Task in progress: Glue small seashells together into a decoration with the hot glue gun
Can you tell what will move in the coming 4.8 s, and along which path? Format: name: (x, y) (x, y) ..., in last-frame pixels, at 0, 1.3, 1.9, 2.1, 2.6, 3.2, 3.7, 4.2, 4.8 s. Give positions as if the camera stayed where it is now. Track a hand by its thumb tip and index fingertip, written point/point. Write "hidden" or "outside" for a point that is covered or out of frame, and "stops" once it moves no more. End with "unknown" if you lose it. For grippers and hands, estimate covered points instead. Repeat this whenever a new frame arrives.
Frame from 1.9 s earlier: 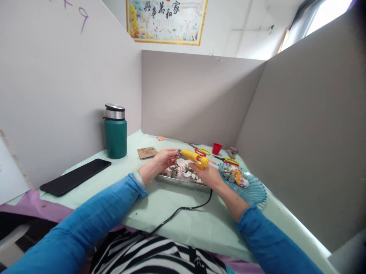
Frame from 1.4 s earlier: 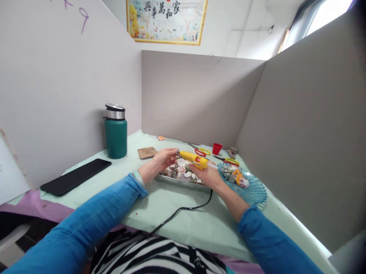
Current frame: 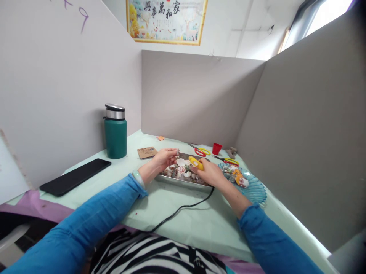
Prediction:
yellow hot glue gun: (196, 163) (194, 175) stops

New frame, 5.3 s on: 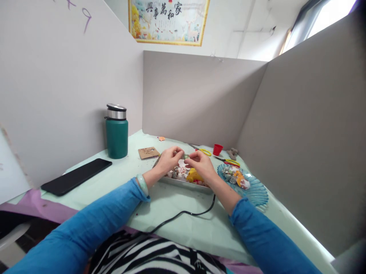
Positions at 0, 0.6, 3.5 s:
small gray seashell decoration: (186, 157) (186, 155) (172, 151)
left hand: (182, 153)/(183, 154) (186, 157)/(185, 153) (173, 153)/(172, 151)

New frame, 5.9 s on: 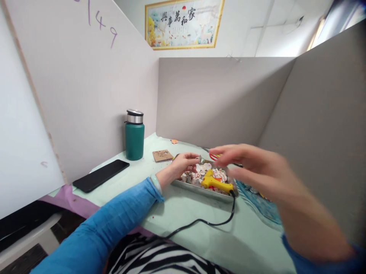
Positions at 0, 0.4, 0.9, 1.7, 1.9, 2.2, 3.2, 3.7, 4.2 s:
small gray seashell decoration: (200, 159) (203, 161) (205, 163) (208, 165) (209, 165) (211, 165) (209, 168) stops
left hand: (201, 161)/(201, 158) (203, 163)/(203, 159) (206, 162)/(204, 162) (210, 161)/(207, 164) (210, 161)/(207, 164) (211, 166)/(208, 164) (209, 170)/(208, 168) (212, 174)/(211, 167) (212, 174)/(212, 167)
right hand: (218, 164)/(215, 157) (205, 165)/(204, 162) (206, 168)/(204, 164) (211, 168)/(209, 167) (212, 167)/(211, 165) (211, 169)/(211, 166) (213, 167)/(212, 170) (215, 167)/(213, 169) (216, 166)/(213, 168)

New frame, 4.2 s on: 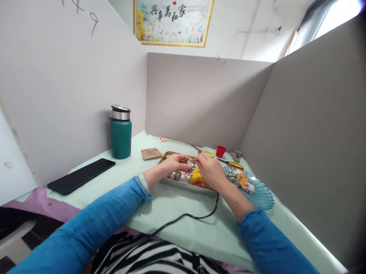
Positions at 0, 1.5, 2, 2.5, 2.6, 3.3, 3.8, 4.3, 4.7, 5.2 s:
left hand: (193, 168)/(195, 162) (193, 167)/(194, 161) (193, 168)/(196, 163) (192, 169)/(198, 163) (192, 170)/(197, 163) (194, 169)/(198, 164) (194, 165)/(195, 159) (193, 167)/(196, 160) (194, 168)/(196, 161) (192, 160)/(192, 158)

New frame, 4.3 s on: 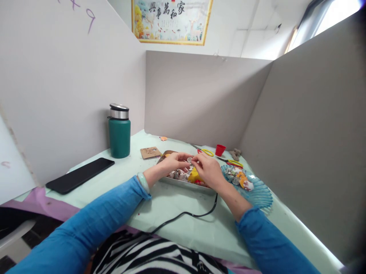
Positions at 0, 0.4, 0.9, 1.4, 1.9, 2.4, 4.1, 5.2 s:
yellow hot glue gun: (196, 176) (196, 176) (196, 176) (196, 175) (206, 148) (204, 154) (201, 157) (200, 159)
small gray seashell decoration: (190, 160) (190, 160) (189, 159) (186, 156) (185, 155) (184, 155) stops
left hand: (191, 166)/(194, 158) (192, 167)/(195, 160) (191, 159)/(190, 157) (188, 156)/(188, 153) (186, 154)/(183, 152) (184, 153)/(182, 153) (181, 150)/(179, 151) (182, 151)/(181, 152)
right hand: (195, 162)/(193, 163) (194, 162)/(193, 164) (197, 159)/(200, 163) (197, 179)/(201, 171) (202, 157)/(203, 158) (197, 163)/(199, 163) (197, 164)/(201, 168) (196, 165)/(199, 168)

